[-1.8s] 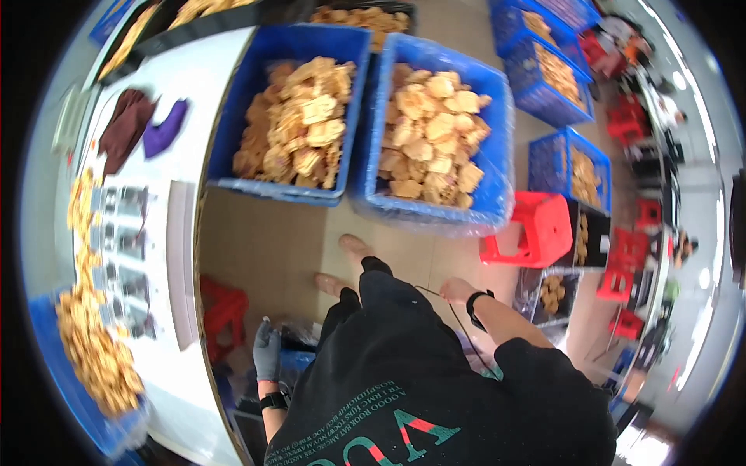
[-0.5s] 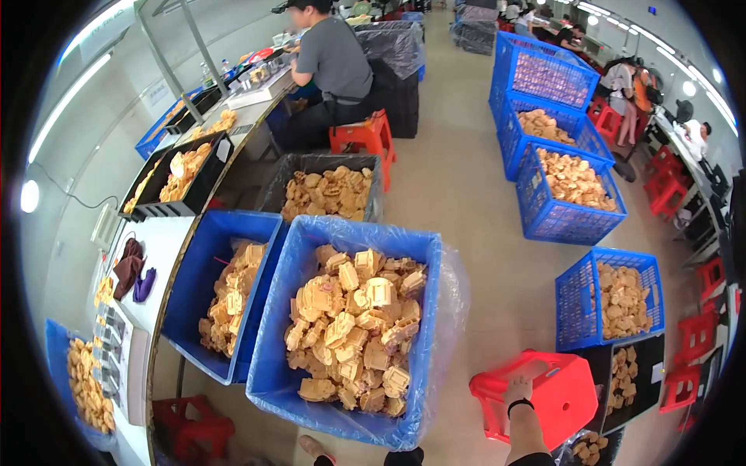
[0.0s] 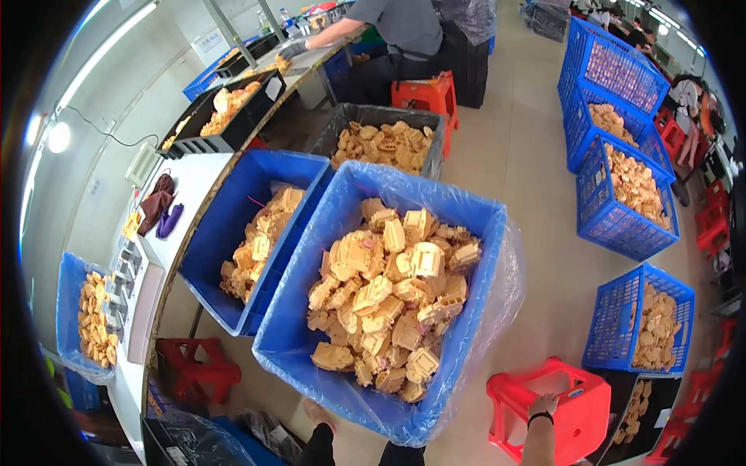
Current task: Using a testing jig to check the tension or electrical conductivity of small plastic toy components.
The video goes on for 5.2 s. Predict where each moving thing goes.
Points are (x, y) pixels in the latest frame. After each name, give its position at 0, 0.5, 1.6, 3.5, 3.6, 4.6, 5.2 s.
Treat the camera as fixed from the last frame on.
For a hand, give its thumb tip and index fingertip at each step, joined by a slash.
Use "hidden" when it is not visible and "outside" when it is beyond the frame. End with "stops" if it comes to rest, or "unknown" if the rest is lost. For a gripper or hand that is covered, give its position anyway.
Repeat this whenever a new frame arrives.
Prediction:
red plastic stool: (554, 414) (521, 436) (360, 450) hidden hidden hidden hidden
left hand: outside (258, 459)/(263, 455) (168, 360)/(167, 358) (168, 417)/(172, 413) (168, 418)/(172, 413) (162, 396)/(164, 400) (143, 381)/(149, 376)
right hand: (531, 388)/(540, 373) (480, 451)/(493, 447) outside (289, 387)/(297, 394) (289, 387)/(297, 394) (297, 343)/(302, 347) (228, 327)/(232, 327)

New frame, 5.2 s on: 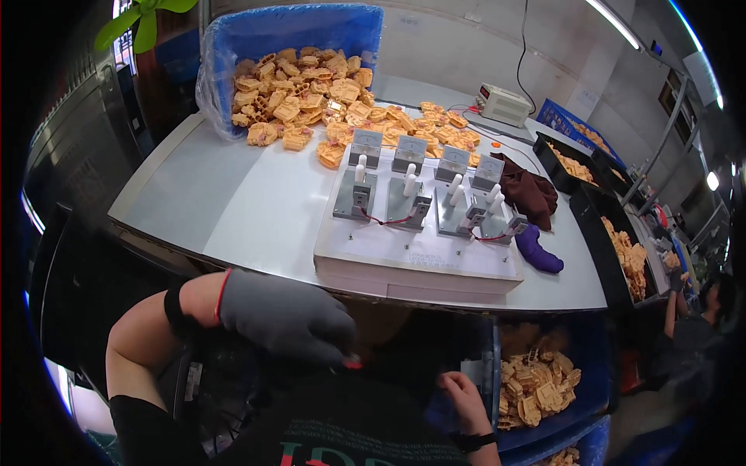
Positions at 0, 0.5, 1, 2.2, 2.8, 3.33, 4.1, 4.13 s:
left hand: (334, 368)/(343, 357) outside/(456, 462) (360, 251)/(360, 223) (283, 258)/(280, 244) (276, 254)/(277, 236) (261, 248)/(263, 225) (238, 203)/(252, 186) (230, 206)/(244, 188)
right hand: (446, 379)/(442, 377) (490, 398)/(480, 388) (541, 236)/(535, 234) (515, 259)/(509, 252) (511, 264)/(505, 253) (568, 229)/(564, 217) (546, 246)/(540, 235) (536, 243)/(530, 234)

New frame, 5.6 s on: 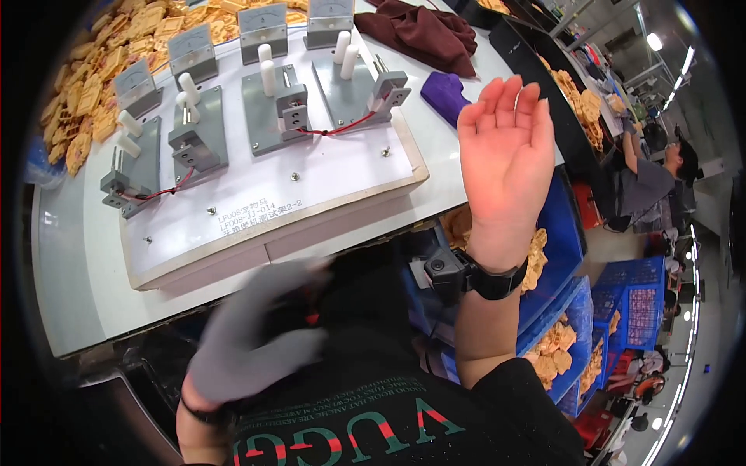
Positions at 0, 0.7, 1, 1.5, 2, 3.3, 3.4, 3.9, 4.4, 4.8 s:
yellow plastic toy part: (99, 127) (99, 127) (99, 127) (99, 127) hidden (89, 163) (72, 184) (121, 281) (113, 309) (110, 297)
left hand: (320, 340)/(314, 269) (423, 256)/(440, 240) (428, 264)/(441, 248) (429, 265)/(441, 245) (393, 310)/(392, 258) (83, 163)/(90, 158) (61, 193)/(77, 174) (123, 315)/(125, 257) (109, 327)/(91, 288) (114, 313)/(86, 285)
right hand: (549, 103)/(529, 89) (391, 43)/(392, 26) (470, 45)/(446, 34) (479, 58)/(441, 46) (443, 69)/(417, 60) (446, 150)/(437, 144) (462, 151)/(452, 145) (197, 235)/(187, 205) (149, 201)/(146, 156) (154, 209)/(143, 167)

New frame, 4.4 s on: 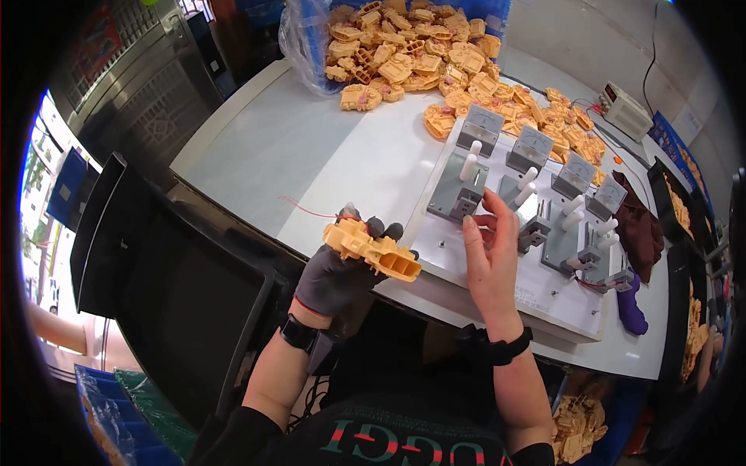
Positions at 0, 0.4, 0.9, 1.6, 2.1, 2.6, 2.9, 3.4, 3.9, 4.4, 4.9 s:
yellow plastic toy part: (371, 249) (363, 236) (361, 228) (432, 130) (485, 131) (469, 166) stops
yellow plastic toy part: (439, 121) (439, 121) (439, 121) (439, 121) (439, 121) (441, 121) (440, 130) (378, 141) (432, 155) (482, 179) (528, 150)
left hand: (350, 255)/(353, 213) (353, 248)/(341, 202) (354, 238)/(344, 197) (409, 114)/(407, 100) (486, 170)/(494, 142) (435, 130)/(436, 105) (439, 151)/(444, 123) (381, 159)/(379, 120) (402, 121)/(449, 136) (467, 208)/(484, 151) (496, 140)/(529, 135)
right hand: (467, 223)/(483, 193) (467, 231)/(481, 199) (460, 236)/(474, 199) (447, 249)/(455, 219) (445, 249)/(457, 217) (464, 244)/(478, 240) (440, 249)/(452, 240) (439, 243)/(441, 233) (521, 257)/(540, 237) (515, 263)/(537, 231) (508, 266)/(520, 241)

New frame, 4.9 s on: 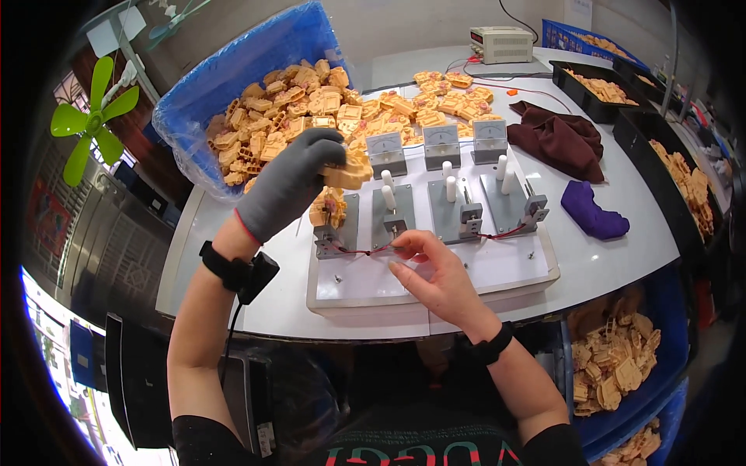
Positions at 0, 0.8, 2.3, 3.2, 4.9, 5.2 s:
yellow plastic toy part: (346, 169) (383, 191) stops
yellow plastic toy part: hidden hidden hidden hidden (389, 149) (402, 136)
left hand: (325, 176)/(339, 157) (369, 189)/(379, 194) (364, 176)/(389, 176) (276, 186)/(287, 147) (388, 169)/(384, 133) (394, 150)/(401, 123)
right hand: (394, 269)/(396, 242) (395, 275)/(396, 246) (393, 274)/(394, 247) (424, 256)/(437, 221) (473, 230)/(481, 209) (463, 241)/(475, 215)

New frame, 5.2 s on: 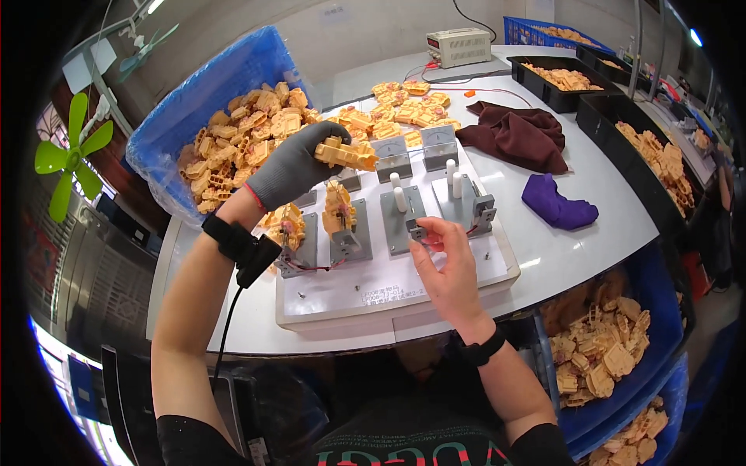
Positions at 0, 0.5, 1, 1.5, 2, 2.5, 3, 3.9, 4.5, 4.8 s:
yellow plastic toy part: (346, 154) (363, 148) (394, 194) stops
yellow plastic toy part: (268, 255) (268, 255) (268, 255) (268, 255) (284, 246) (199, 253) (367, 259) (409, 130) (460, 189) (456, 195)
left hand: (342, 168)/(345, 142) (357, 163)/(364, 137) (383, 191)/(403, 185) (279, 201)/(294, 155) (289, 264)/(275, 234) (186, 253)/(217, 235) (382, 291)/(368, 225) (383, 104)/(395, 112) (451, 209)/(466, 172) (447, 218)/(459, 169)
right hand: (413, 248)/(423, 222) (408, 257)/(418, 241) (406, 259)/(417, 245) (429, 245)/(445, 221) (456, 237)/(460, 215) (460, 238)/(462, 218) (394, 297)/(403, 251) (475, 219)/(481, 205) (474, 228)/(483, 230) (486, 220)/(498, 209)

